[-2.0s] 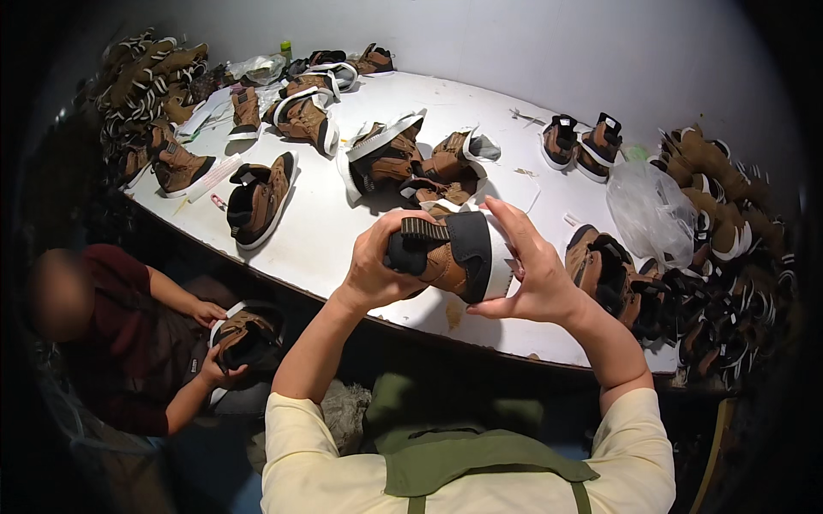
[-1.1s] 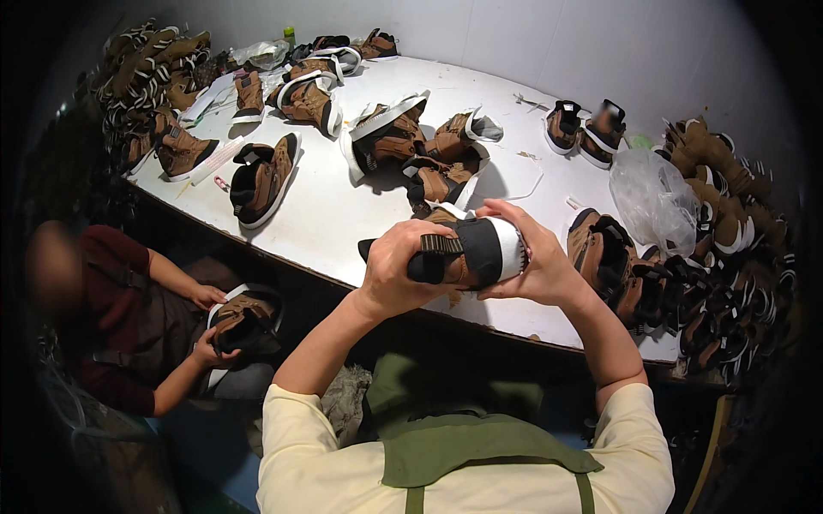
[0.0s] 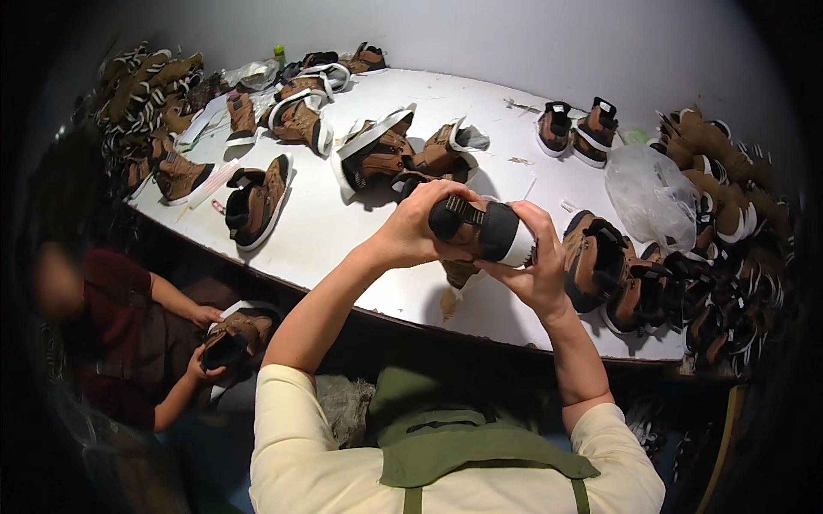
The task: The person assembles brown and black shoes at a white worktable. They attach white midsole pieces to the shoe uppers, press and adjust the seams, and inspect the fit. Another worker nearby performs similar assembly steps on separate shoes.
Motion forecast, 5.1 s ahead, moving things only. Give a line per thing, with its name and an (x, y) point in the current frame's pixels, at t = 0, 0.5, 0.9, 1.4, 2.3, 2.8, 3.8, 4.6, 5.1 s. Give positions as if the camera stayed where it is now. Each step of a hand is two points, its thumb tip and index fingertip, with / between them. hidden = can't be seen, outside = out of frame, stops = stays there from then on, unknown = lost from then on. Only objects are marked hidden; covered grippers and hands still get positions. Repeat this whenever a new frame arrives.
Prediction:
brown and black high-top shoe with white midsole strip: (476, 233) (494, 254) (530, 195) (523, 235) (511, 228) (528, 219) (516, 234) (516, 241) (513, 243)
left hand: (465, 256)/(471, 196) (488, 266)/(482, 223) (499, 233)/(493, 168) (479, 243)/(500, 219) (471, 222)/(459, 198) (484, 258)/(486, 253) (480, 259)/(479, 254) (494, 273)/(481, 254) (513, 301)/(477, 251)
right hand: (480, 258)/(516, 208) (501, 271)/(533, 229) (515, 235)/(559, 213) (582, 279)/(575, 271) (525, 264)/(529, 277) (536, 257)/(539, 265) (529, 269)/(531, 276) (529, 274)/(529, 281) (529, 271)/(524, 277)

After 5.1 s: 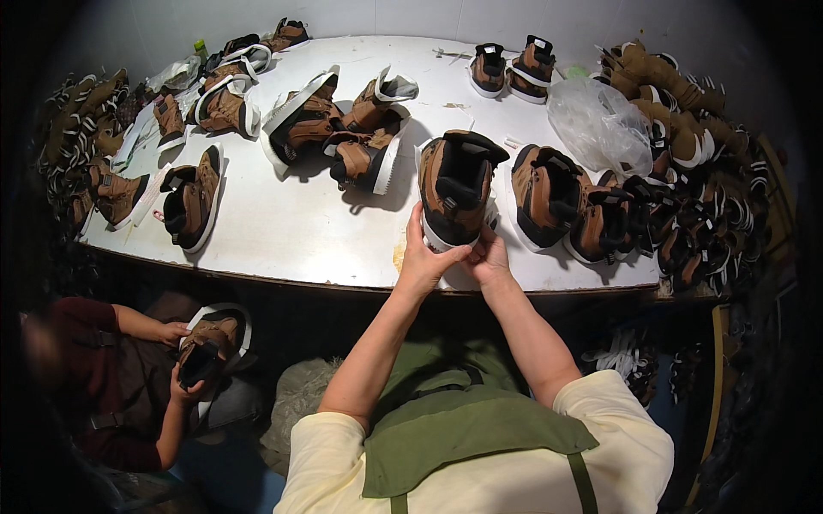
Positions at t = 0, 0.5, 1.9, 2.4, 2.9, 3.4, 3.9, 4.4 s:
brown and black high-top shoe with white midsole strip: (458, 189) (446, 192) (439, 184) (437, 181) (432, 191) (420, 203) stops
red thread snips: hidden hidden (512, 230) (484, 234) (482, 241) stops
left hand: (468, 248)/(421, 203) (459, 250)/(418, 204) (443, 233)/(406, 196) (442, 232)/(407, 193) (439, 234)/(407, 194) (432, 231)/(399, 198) (424, 227)/(397, 202) (417, 236)/(385, 190)
right hand: (481, 216)/(476, 222) (474, 218)/(472, 228) (495, 222)/(482, 226) (481, 239)/(477, 230) (449, 230)/(436, 148) (435, 226)/(410, 176) (430, 219)/(416, 192) (429, 217)/(417, 182)

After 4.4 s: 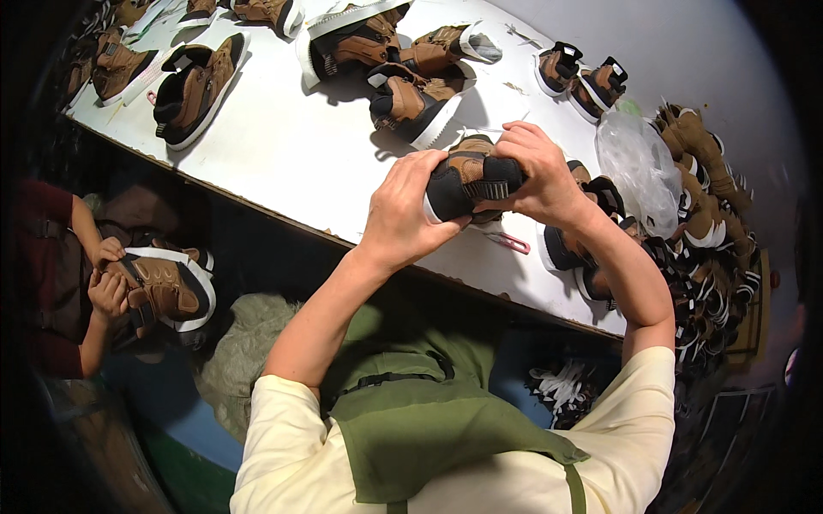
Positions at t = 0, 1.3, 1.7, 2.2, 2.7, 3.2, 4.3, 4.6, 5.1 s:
brown and black high-top shoe with white midsole strip: (471, 182) (546, 181) (536, 211) (493, 178) (476, 167) (456, 149) (503, 220) (496, 213) (515, 192)
left hand: (457, 217)/(446, 154) (505, 211)/(530, 131) (500, 227)/(517, 173) (472, 210)/(466, 132) (464, 188)/(452, 133) (452, 217)/(427, 93) (489, 264)/(477, 190) (480, 251)/(469, 179) (495, 263)/(473, 160)
right hand: (480, 203)/(485, 160) (537, 202)/(544, 157) (534, 218)/(540, 194) (493, 197)/(493, 162) (480, 184)/(490, 151) (473, 178)/(474, 127) (518, 251)/(521, 191) (511, 235)/(514, 185) (523, 209)/(522, 154)

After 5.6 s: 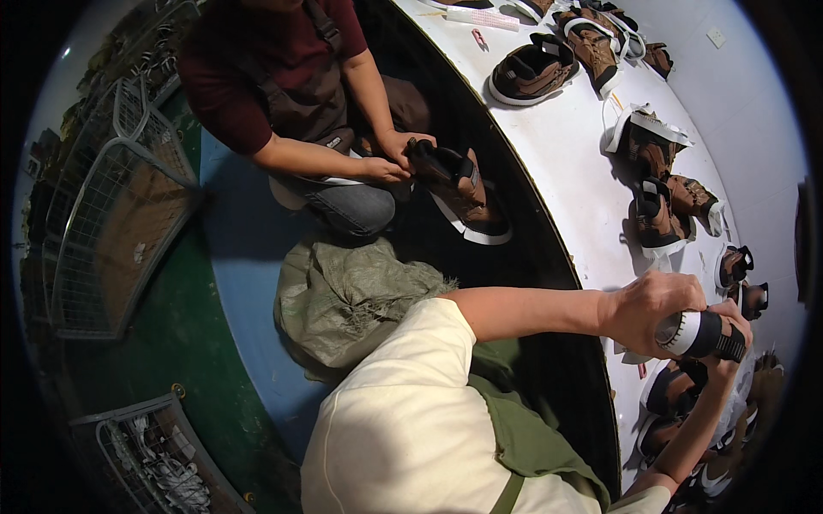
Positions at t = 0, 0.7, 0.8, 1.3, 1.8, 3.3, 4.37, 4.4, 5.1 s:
brown and black high-top shoe with white midsole strip: (701, 337) (667, 286) (666, 301) (681, 316) (678, 310) (681, 310) (647, 210) (639, 204) (390, 179)
left hand: (674, 355)/(699, 312) (655, 313)/(689, 260) (650, 329)/(689, 271) (649, 351)/(690, 285) (661, 336)/(700, 271) (683, 311)/(679, 303) (601, 226)/(613, 219) (590, 216)/(602, 207) (401, 213)/(424, 205)
right hand: (697, 342)/(708, 317) (668, 311)/(685, 276) (668, 322)/(688, 287) (679, 340)/(696, 309) (675, 327)/(685, 300) (674, 332)/(681, 303) (642, 221)/(645, 196) (630, 212)/(633, 182) (620, 298)/(623, 282)

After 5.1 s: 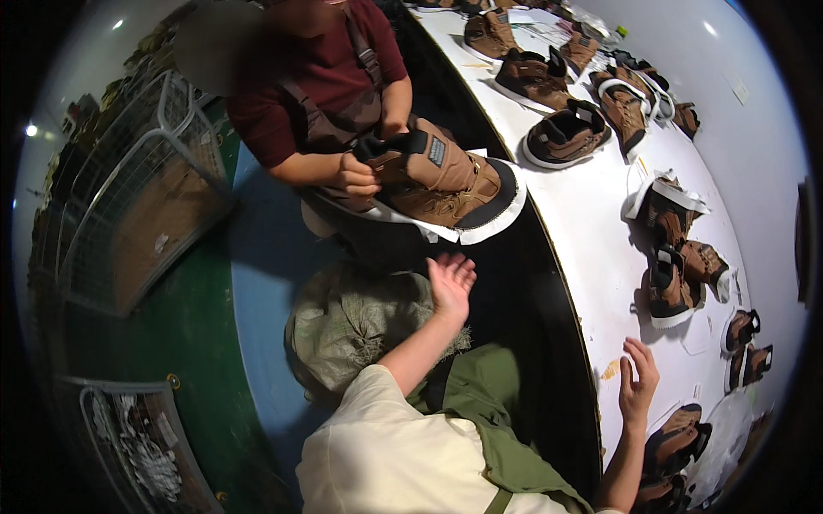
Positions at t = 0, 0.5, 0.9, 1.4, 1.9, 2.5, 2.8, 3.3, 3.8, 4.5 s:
left hand: (425, 258)/(448, 253) (482, 279)/(500, 282) (487, 286)/(500, 292) (497, 292)/(508, 299) (507, 298)/(517, 304) (515, 300)/(524, 307) (518, 301)/(527, 308) (523, 303)/(531, 310) (527, 305)/(535, 312) (532, 308)/(539, 315)
right hand: (620, 359)/(625, 344) (596, 366)/(595, 357) (593, 368)/(593, 360) (592, 369)/(590, 363) (593, 370)/(591, 364) (591, 370)/(590, 363) (592, 370)/(590, 364) stops

